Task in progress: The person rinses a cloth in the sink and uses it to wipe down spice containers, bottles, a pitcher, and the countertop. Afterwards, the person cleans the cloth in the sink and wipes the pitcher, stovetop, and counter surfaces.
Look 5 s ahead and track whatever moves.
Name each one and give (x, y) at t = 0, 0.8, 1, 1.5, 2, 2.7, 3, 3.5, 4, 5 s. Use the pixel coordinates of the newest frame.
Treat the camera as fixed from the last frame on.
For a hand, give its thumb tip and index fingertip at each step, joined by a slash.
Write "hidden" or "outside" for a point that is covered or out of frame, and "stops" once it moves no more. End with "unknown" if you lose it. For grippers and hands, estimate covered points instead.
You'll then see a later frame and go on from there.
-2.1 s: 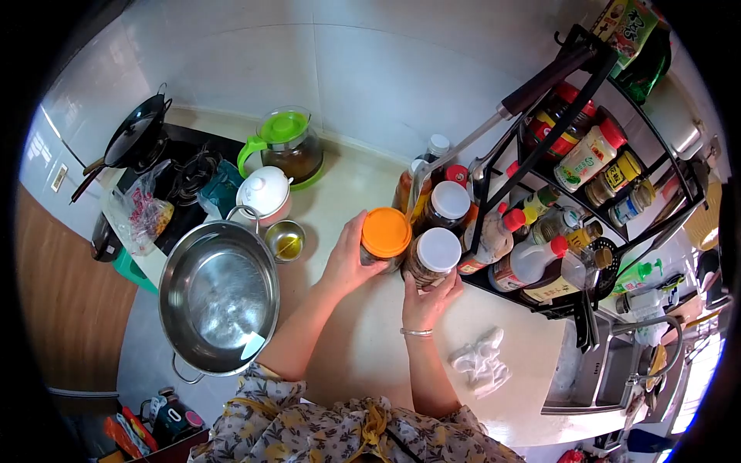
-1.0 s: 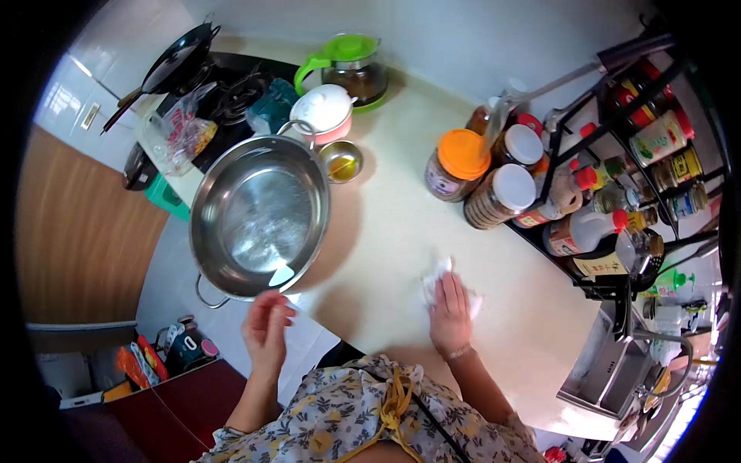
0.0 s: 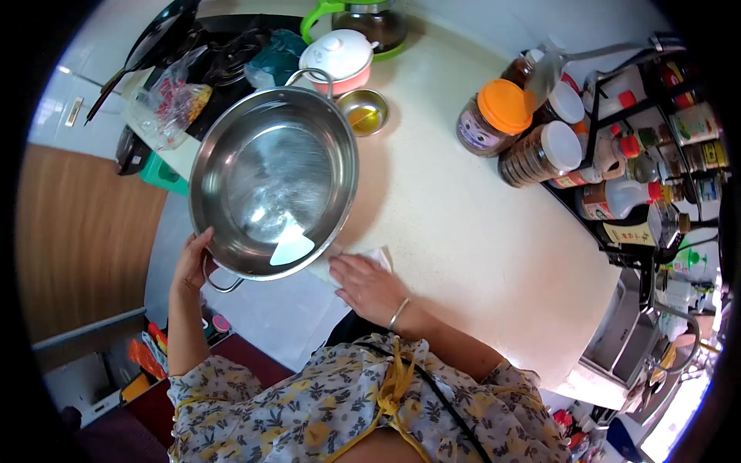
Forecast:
white cloth: (361, 264) (553, 336) (577, 353) (590, 377) (586, 386) (554, 394) (536, 398) (472, 356) (329, 185) (367, 122)
large two-handled steel pot: (273, 183) (298, 228) (322, 251) (416, 300) (499, 321) (544, 323) (549, 318) (555, 310) stops
small steel bowl of oil: (362, 112) (362, 112) (362, 112) (362, 112) (362, 112) (362, 112) (362, 112) (362, 112) (366, 114) (455, 199)
left hand: (211, 231)/(219, 231) (268, 306)/(265, 294) (286, 333)/(285, 319) (361, 373)/(356, 357) (432, 376)/(433, 356) (490, 345)/(496, 321) (498, 333)/(506, 308) (389, 186)/(392, 184) (345, 123)/(344, 110) (292, 72)/(290, 73)
right hand: (341, 291)/(335, 271) (530, 341)/(534, 330) (559, 356)/(564, 345) (576, 382)/(581, 373) (574, 388)/(581, 379) (542, 391)/(547, 383) (518, 383)/(522, 378) (459, 360)/(464, 349) (328, 209)/(326, 188) (382, 140)/(380, 127)

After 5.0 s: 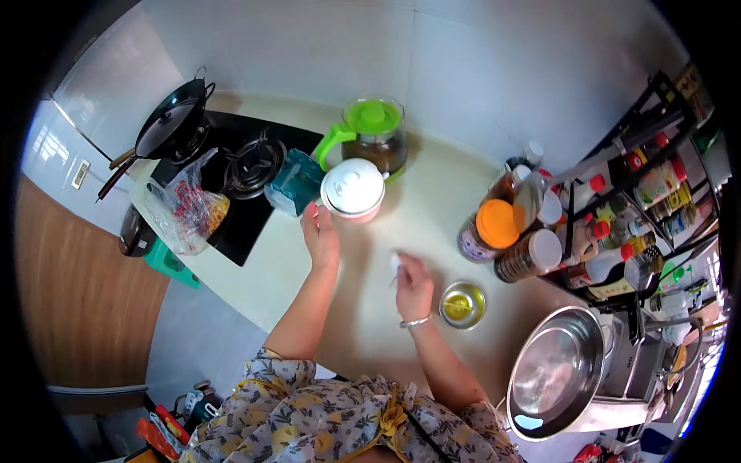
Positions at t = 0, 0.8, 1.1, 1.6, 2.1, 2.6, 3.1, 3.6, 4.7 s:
white cloth: (397, 266) (419, 234) (392, 218) (396, 249) (377, 253) (350, 290) (338, 251) (336, 240) (356, 293)
pink bowl with white lid: (353, 190) (364, 235) (369, 241) (367, 243) (367, 241) (343, 245) (348, 242) (346, 238) (334, 245)
left hand: (318, 206)/(312, 202) (363, 239)/(330, 206) (371, 249)/(356, 217) (367, 248)/(363, 228) (363, 246)/(360, 226) (314, 271)/(314, 247) (338, 271)/(340, 249) (333, 225)/(338, 210) (347, 313)/(359, 300)
right hand: (402, 269)/(400, 258) (423, 234)/(421, 226) (386, 218)/(384, 207) (396, 255)/(395, 244) (370, 271)/(371, 255) (347, 296)/(348, 276) (357, 249)/(352, 228) (357, 247)/(354, 229) (359, 248)/(358, 227)

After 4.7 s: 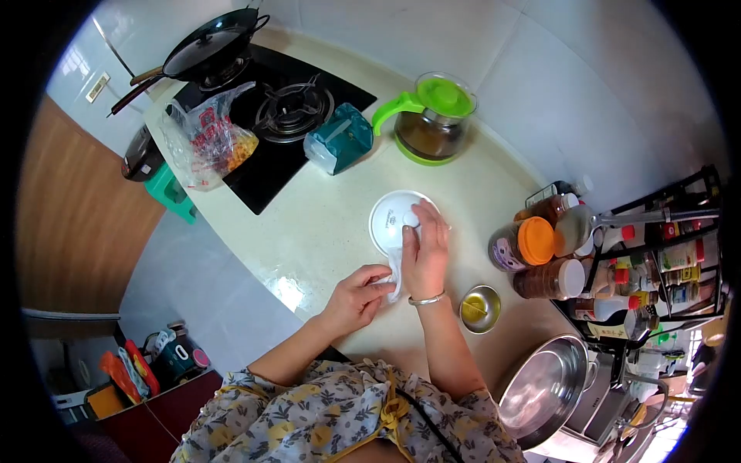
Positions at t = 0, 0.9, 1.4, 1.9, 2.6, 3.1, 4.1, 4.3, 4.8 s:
white cloth: (391, 275) (423, 282) (417, 294) (478, 155) (466, 152) (452, 173) (398, 244) (389, 249) (388, 226)
pink bowl with white lid: (404, 225) (430, 229) (474, 246) stops
glass pitcher with green lid and handle: (435, 117) (435, 117) (435, 117) (437, 119) (448, 126) (417, 157) (349, 233) (341, 236) (341, 241)
left hand: (375, 294)/(395, 285) (399, 199)/(408, 201) (461, 201)/(450, 193) (424, 101)/(400, 84) (449, 130)/(429, 116) (401, 164)/(389, 151) (321, 204)/(329, 192) (321, 197)/(327, 200) (327, 199)/(332, 202)
right hand: (410, 230)/(417, 208) (426, 277)/(446, 259) (436, 291)/(446, 281) (499, 150)/(499, 147) (443, 152)/(451, 149) (460, 147)/(458, 146) (405, 243)/(403, 235) (401, 236)/(398, 226) (389, 220)/(385, 217)

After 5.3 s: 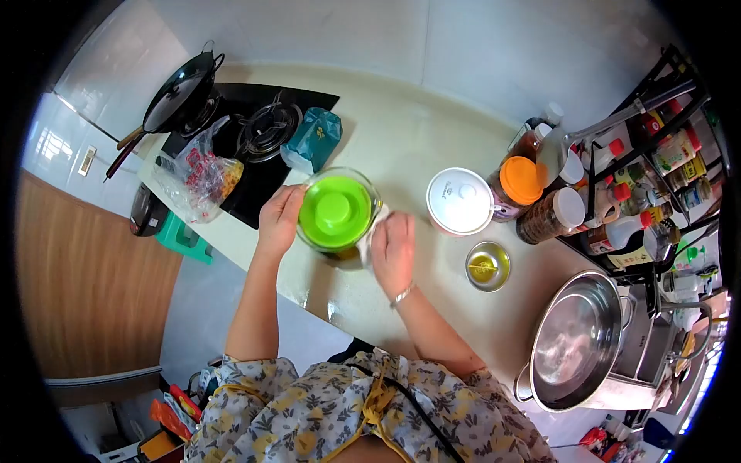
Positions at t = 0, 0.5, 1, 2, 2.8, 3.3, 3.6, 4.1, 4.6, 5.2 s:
white cloth: (373, 237) (380, 201) (351, 184) (321, 215) (313, 206) (322, 180) (333, 174) (347, 182) (359, 211) (321, 177)
glass pitcher with green lid and handle: (338, 214) (343, 202) (344, 203) (338, 203) (337, 210) (342, 202) (343, 199) (341, 199) (346, 202) (351, 211)
left hand: (298, 192)/(306, 189) (306, 200)/(307, 201) (330, 221)/(311, 195) (328, 227)/(295, 189) (332, 232)/(298, 194) (334, 231)/(299, 193) (332, 230)/(298, 193) (333, 231)/(297, 194) (333, 234)/(307, 193) (326, 238)/(312, 192)
right hand: (381, 225)/(384, 224) (381, 193)/(385, 191) (365, 166)/(365, 162) (322, 212)/(321, 209) (311, 203)/(307, 199) (319, 168)/(315, 165) (342, 170)/(327, 174) (354, 186)/(361, 175) (364, 214)/(370, 212) (327, 164)/(310, 158)

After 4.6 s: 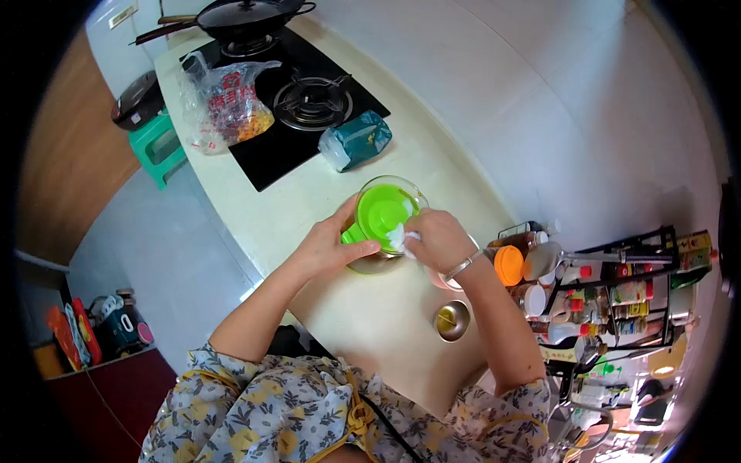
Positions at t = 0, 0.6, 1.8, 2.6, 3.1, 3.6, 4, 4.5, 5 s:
white cloth: (402, 237) (384, 191) (429, 223) (516, 442) (544, 457) (529, 424) (509, 411) (518, 419) (512, 409)
glass pitcher with green lid and handle: (384, 221) (387, 232) (389, 249) (384, 266) stops
left hand: (379, 248)/(360, 195) (376, 251)/(367, 198) (370, 272)/(367, 214) (508, 447)/(517, 432) (542, 461)/(542, 457) (527, 424)/(528, 419) (515, 416)/(509, 410) (521, 403)/(520, 404) (517, 411)/(516, 413)
right hand: (408, 243)/(410, 243) (395, 183)/(384, 169) (428, 234)/(423, 230) (510, 445)/(509, 441) (542, 458)/(543, 450) (532, 424)/(528, 423) (501, 415)/(501, 411) (528, 419)/(527, 414) (511, 404)/(511, 402)

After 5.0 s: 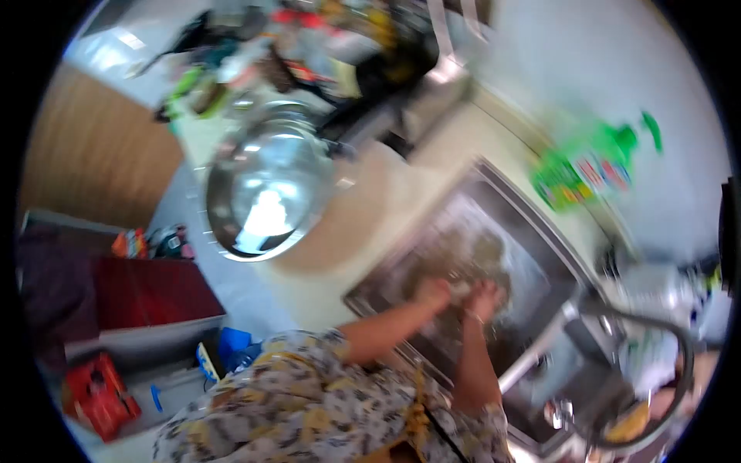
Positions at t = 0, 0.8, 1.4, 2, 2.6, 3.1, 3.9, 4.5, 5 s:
white cloth: (460, 292) (454, 288) hidden hidden hidden (354, 262) (302, 218) (155, 166) (174, 141)
large two-handled steel pot: (269, 185) (269, 185) (269, 185) (269, 185) (269, 185) (269, 185) (263, 161) (248, 152) (248, 152)
left hand: (451, 288)/(453, 294) (447, 278)/(453, 279) (463, 266)/(474, 271) (479, 292)/(496, 296) (447, 259)/(452, 259) (310, 246)/(310, 234) (273, 230)/(280, 220) (166, 115)/(162, 112) (170, 103)/(179, 100)
right hand: (470, 288)/(474, 286) (464, 281)/(465, 279) (461, 274)/(472, 267) (496, 282)/(488, 277) (512, 298)/(497, 310) (350, 237)/(353, 230) (298, 191)/(301, 198) (152, 167)/(155, 164) (170, 135)/(177, 135)

